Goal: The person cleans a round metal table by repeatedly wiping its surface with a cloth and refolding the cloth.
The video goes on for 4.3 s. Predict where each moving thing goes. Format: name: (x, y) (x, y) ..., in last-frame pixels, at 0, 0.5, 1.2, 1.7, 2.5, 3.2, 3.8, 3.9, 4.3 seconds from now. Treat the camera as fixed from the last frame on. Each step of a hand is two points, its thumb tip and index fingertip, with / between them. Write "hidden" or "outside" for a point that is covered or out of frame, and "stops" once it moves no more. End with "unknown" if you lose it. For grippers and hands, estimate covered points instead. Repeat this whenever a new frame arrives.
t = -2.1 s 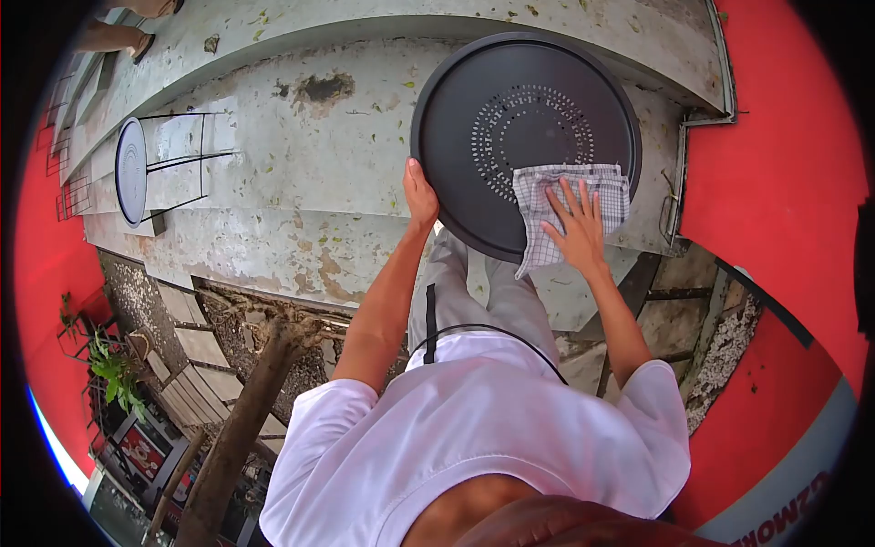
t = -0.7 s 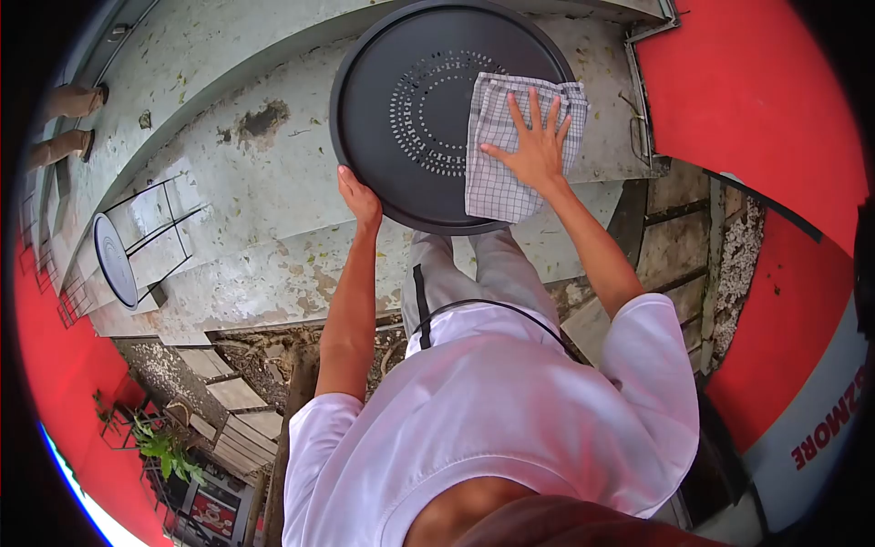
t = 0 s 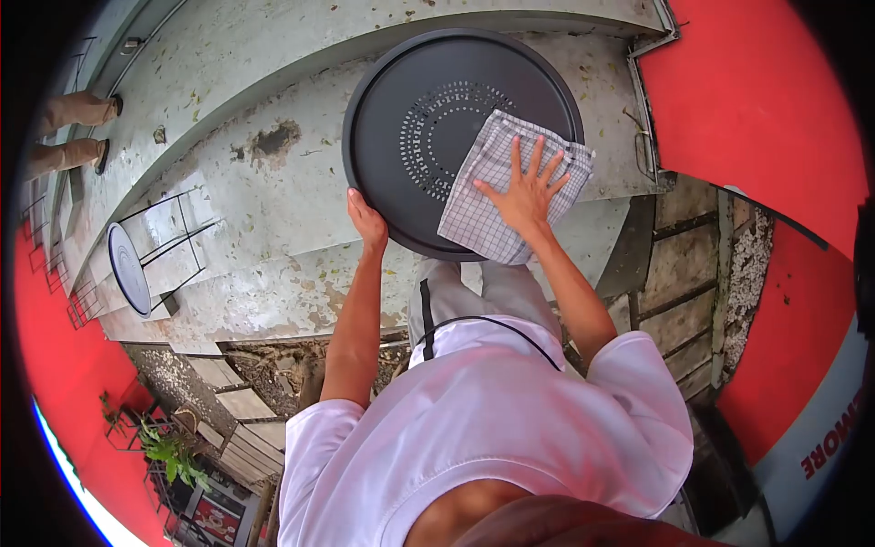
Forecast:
checkered cloth: (515, 186) (393, 128) (522, 209) (416, 176) (498, 108) (434, 227) (361, 170) (369, 151) (486, 154)
left hand: (351, 192)/(368, 191) (348, 194)/(356, 183) (351, 191)/(368, 191) (348, 192)/(364, 183) (351, 190)/(369, 193) (352, 189)/(368, 184) (338, 198)/(343, 201) (343, 203)/(343, 201) (432, 216)/(429, 208)
right hand: (477, 185)/(518, 138) (350, 136)/(350, 86) (487, 221)/(522, 165) (370, 193)/(384, 136) (464, 86)/(493, 52) (395, 255)/(428, 215) (332, 180)/(321, 141) (339, 153)/(325, 118) (468, 138)/(474, 104)

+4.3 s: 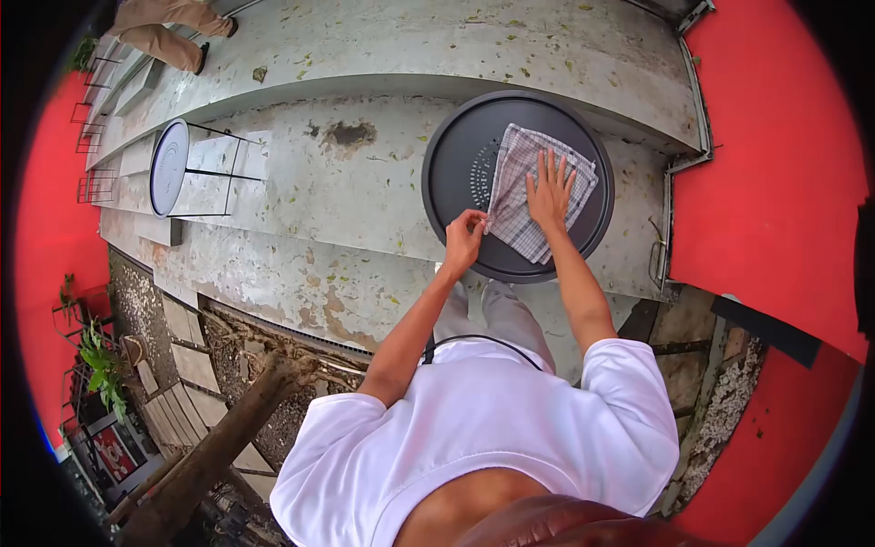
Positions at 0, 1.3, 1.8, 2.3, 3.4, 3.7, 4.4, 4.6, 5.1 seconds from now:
checkered cloth: (539, 189) (467, 284) (309, 359) (277, 354) (101, 269) (118, 240) (162, 184) stops
left hand: (482, 220)/(482, 213) (414, 307)/(417, 294) (307, 386)/(310, 378) (276, 382)/(282, 376) (100, 292)/(98, 287) unknown
right hand: (528, 175)/(541, 151) (486, 310)/(490, 307) (280, 356)/(288, 354) (251, 346)/(257, 344) (99, 241)/(91, 251) unknown

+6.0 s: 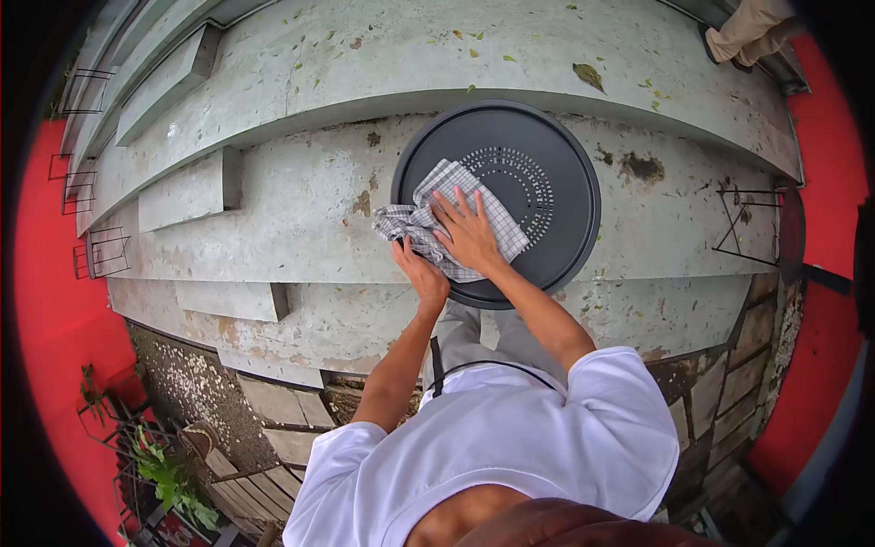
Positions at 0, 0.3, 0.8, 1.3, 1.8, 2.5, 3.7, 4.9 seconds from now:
checkered cloth: (454, 223) (517, 226) (487, 221) (487, 221) (487, 221) (487, 221) (507, 172) (523, 225)
left hand: (419, 255)/(408, 235) (416, 256)/(410, 236) (423, 267)/(434, 257) (478, 282)/(509, 281) (490, 327)/(526, 319) (524, 368)/(543, 352) (442, 244)/(426, 222) (429, 246)/(422, 223)
right hand: (439, 229)/(439, 199) (516, 218)/(537, 190) (443, 283)/(441, 284) (493, 335)/(482, 328) (507, 355)/(481, 342) (528, 363)/(514, 356) (506, 141)/(550, 140) (529, 193)/(561, 179)

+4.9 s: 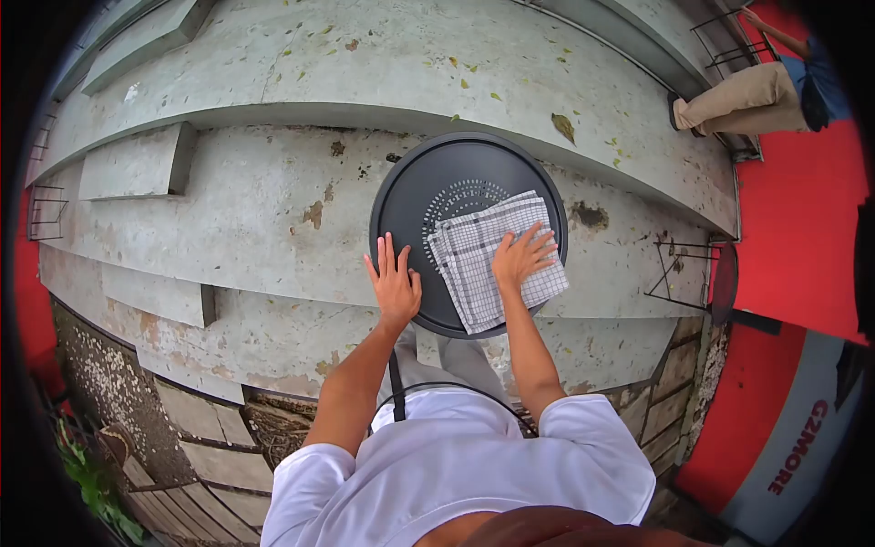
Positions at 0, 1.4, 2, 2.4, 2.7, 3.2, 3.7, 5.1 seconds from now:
checkered cloth: (498, 260) (461, 202) (511, 260) (465, 200) (451, 204) (508, 266) (434, 207) (440, 225)
right hand: (509, 231)/(540, 221) (456, 174)/(481, 152) (520, 230)/(547, 218) (461, 170)/(485, 149) (452, 178)/(472, 151) (521, 238)/(548, 224) (414, 186)/(433, 155) (407, 219)/(410, 185)

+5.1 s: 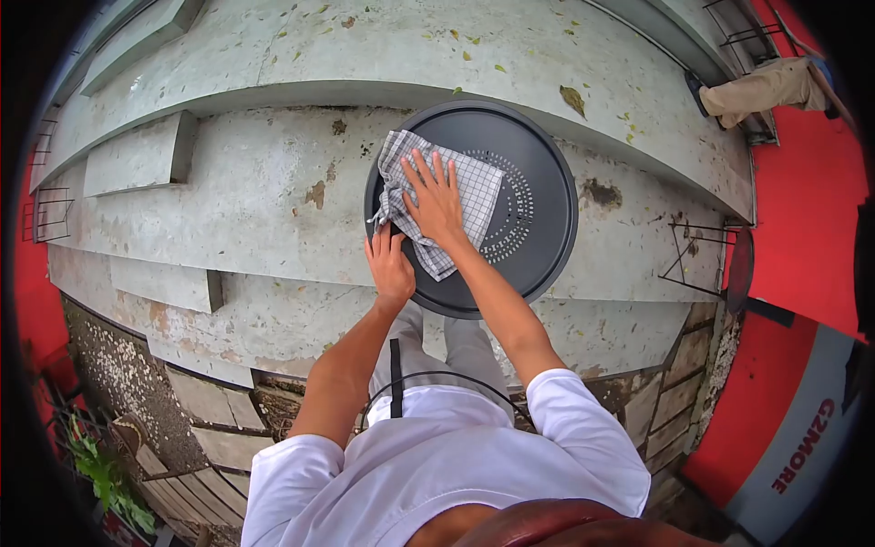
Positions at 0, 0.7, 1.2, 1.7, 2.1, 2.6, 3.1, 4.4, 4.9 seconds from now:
checkered cloth: (439, 200) (494, 227) (467, 241) (477, 187) (466, 245) (497, 173) (482, 173) (529, 210) (450, 252)
left hand: (397, 254)/(402, 234) (397, 251)/(404, 232) (452, 269)/(429, 236) (471, 194)/(463, 159) (461, 260)/(439, 228) (514, 160)/(505, 127) (501, 165)/(499, 132) (548, 204)/(558, 178) (449, 233)/(432, 201)
right hand: (402, 193)/(404, 158) (506, 199)/(530, 184) (519, 239)/(552, 225) (564, 256)/(567, 263) stops

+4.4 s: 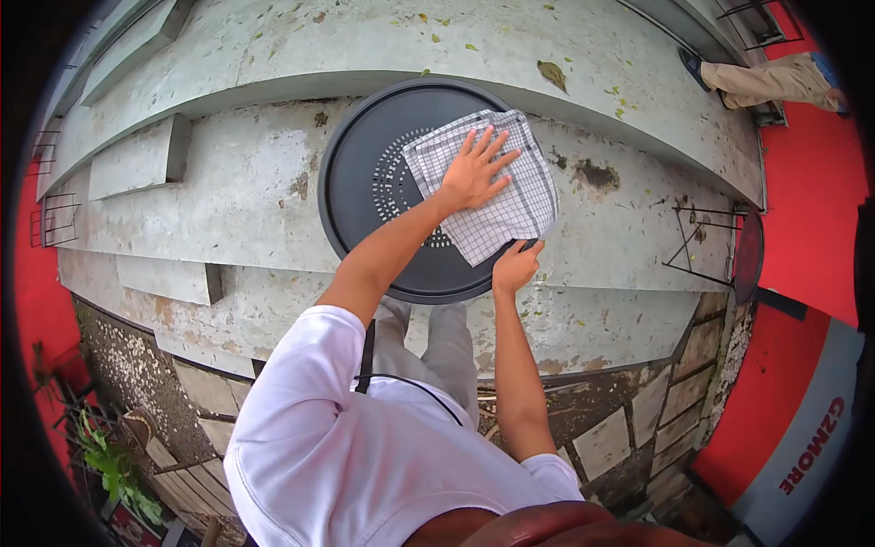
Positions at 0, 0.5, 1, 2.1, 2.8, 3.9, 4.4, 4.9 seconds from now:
checkered cloth: (485, 185) (397, 231) (493, 179) (473, 151) (400, 240) (476, 209) (357, 150) (423, 120)
left hand: (506, 177)/(516, 148) (395, 212)/(376, 180) (510, 170)/(522, 140) (483, 153)/(481, 117) (405, 250)/(382, 213) (326, 197)/(323, 200) stops
right hand: (523, 233)/(533, 241) (527, 230)/(531, 241) (529, 232)/(529, 240) (529, 233)/(529, 240) (527, 232)/(527, 240) (471, 199)/(519, 213) (347, 157)/(352, 125) (421, 119)/(439, 92)

